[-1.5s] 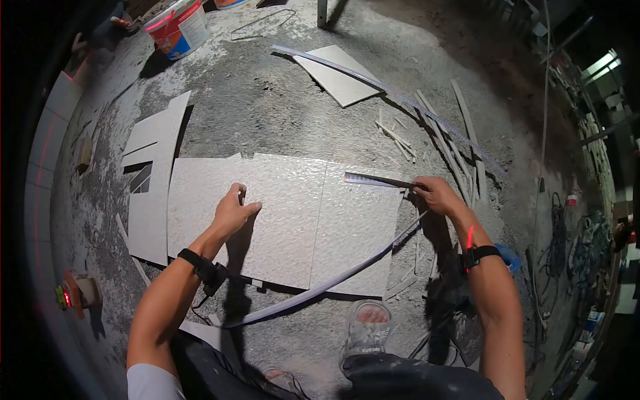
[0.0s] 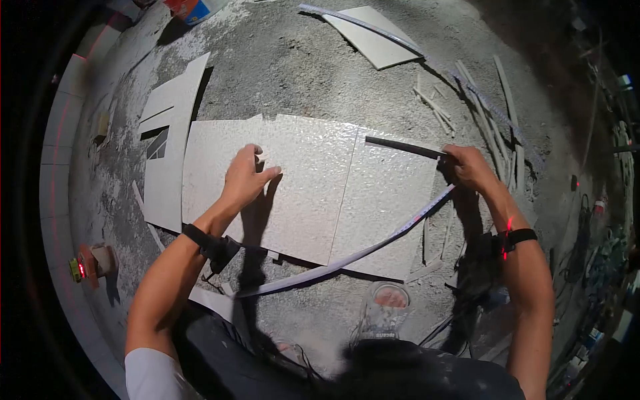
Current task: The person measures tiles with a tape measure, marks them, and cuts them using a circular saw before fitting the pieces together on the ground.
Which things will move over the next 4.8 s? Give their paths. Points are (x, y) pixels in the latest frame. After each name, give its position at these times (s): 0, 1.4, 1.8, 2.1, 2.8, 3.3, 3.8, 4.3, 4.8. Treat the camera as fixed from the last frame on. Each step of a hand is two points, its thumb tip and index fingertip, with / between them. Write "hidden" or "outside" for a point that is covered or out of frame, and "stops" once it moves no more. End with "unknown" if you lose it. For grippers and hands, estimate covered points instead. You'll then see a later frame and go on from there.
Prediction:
flexible measuring tape strip: (405, 148) (471, 145) (408, 147) (406, 143) (402, 141) stops
left hand: (275, 170)/(259, 155) (287, 168)/(287, 151) (272, 169)/(263, 155) (278, 172)/(267, 146) (281, 173)/(269, 143) stops
right hand: (452, 164)/(449, 161) (528, 178)/(512, 157) (453, 169)/(447, 164) (450, 161)/(446, 160) (443, 157)/(447, 158) (443, 155)/(448, 157) (450, 160)/(449, 159) stops

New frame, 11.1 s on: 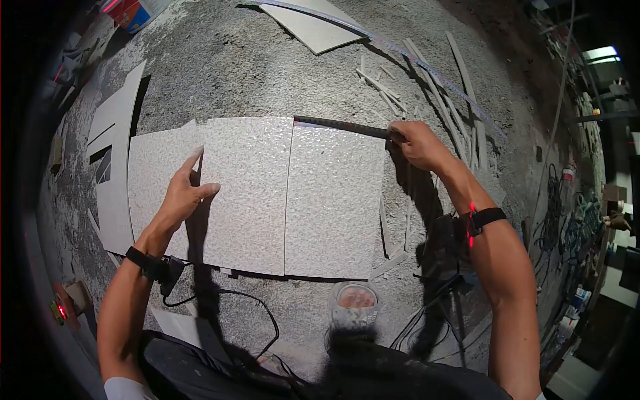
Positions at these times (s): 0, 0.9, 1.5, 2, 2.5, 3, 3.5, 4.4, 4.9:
flexible measuring tape strip: (343, 126) (342, 125) (342, 125) (342, 125) (342, 125) (352, 130) (341, 266) (330, 268) (330, 268)
right hand: (405, 141)/(397, 138) (402, 140)/(396, 138) (398, 138)/(396, 138) (401, 140)/(396, 138) (401, 140)/(396, 137) (412, 147)/(411, 154) (395, 276)/(391, 272) (380, 277)/(379, 273) (379, 276)/(379, 272)

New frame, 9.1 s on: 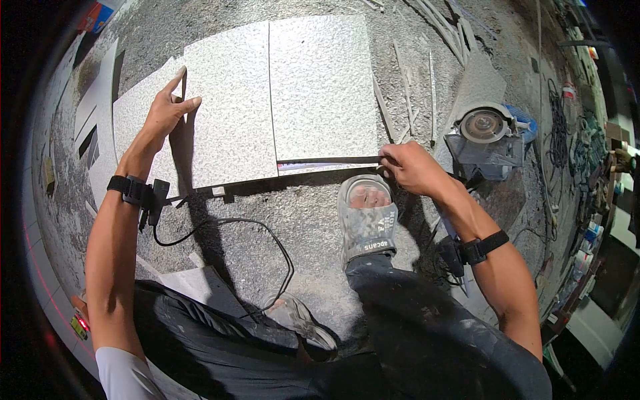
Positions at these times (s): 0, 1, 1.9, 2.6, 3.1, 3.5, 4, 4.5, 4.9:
flexible measuring tape strip: (329, 162) (329, 162) (331, 161) (339, 80) (324, 19) (321, 20) stops
right hand: (384, 161)/(385, 160) (383, 160)/(387, 161) (382, 159)/(389, 160) (393, 90)/(393, 91) (387, 22)/(376, 17) (380, 20)/(372, 18) (372, 20)/(374, 21) stops

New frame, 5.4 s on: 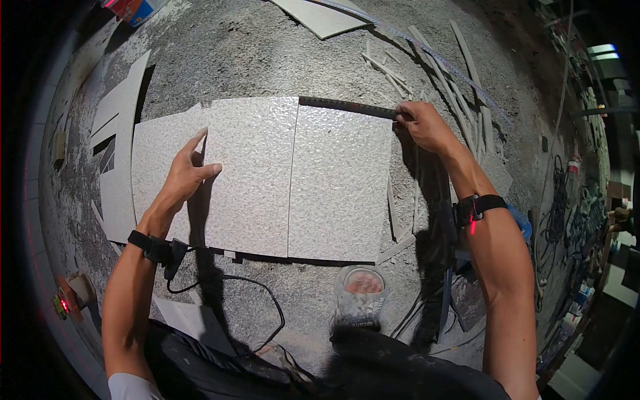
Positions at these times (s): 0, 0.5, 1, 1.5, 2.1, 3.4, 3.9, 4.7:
flexible measuring tape strip: (348, 106) (349, 106) (349, 104) (349, 105) (362, 84) (339, 246) stops
left hand: (222, 168)/(205, 131) (222, 169)/(206, 131) (223, 170)/(206, 132) (224, 169)/(206, 131) (217, 169)/(204, 134) (216, 208)/(199, 166) stops
right hand: (399, 118)/(399, 118) (399, 118)/(400, 118) (398, 118)/(399, 118) (398, 119)/(400, 118) (413, 122)/(405, 123) (392, 256)/(388, 250) (387, 255)/(388, 253) (385, 253)/(389, 252)

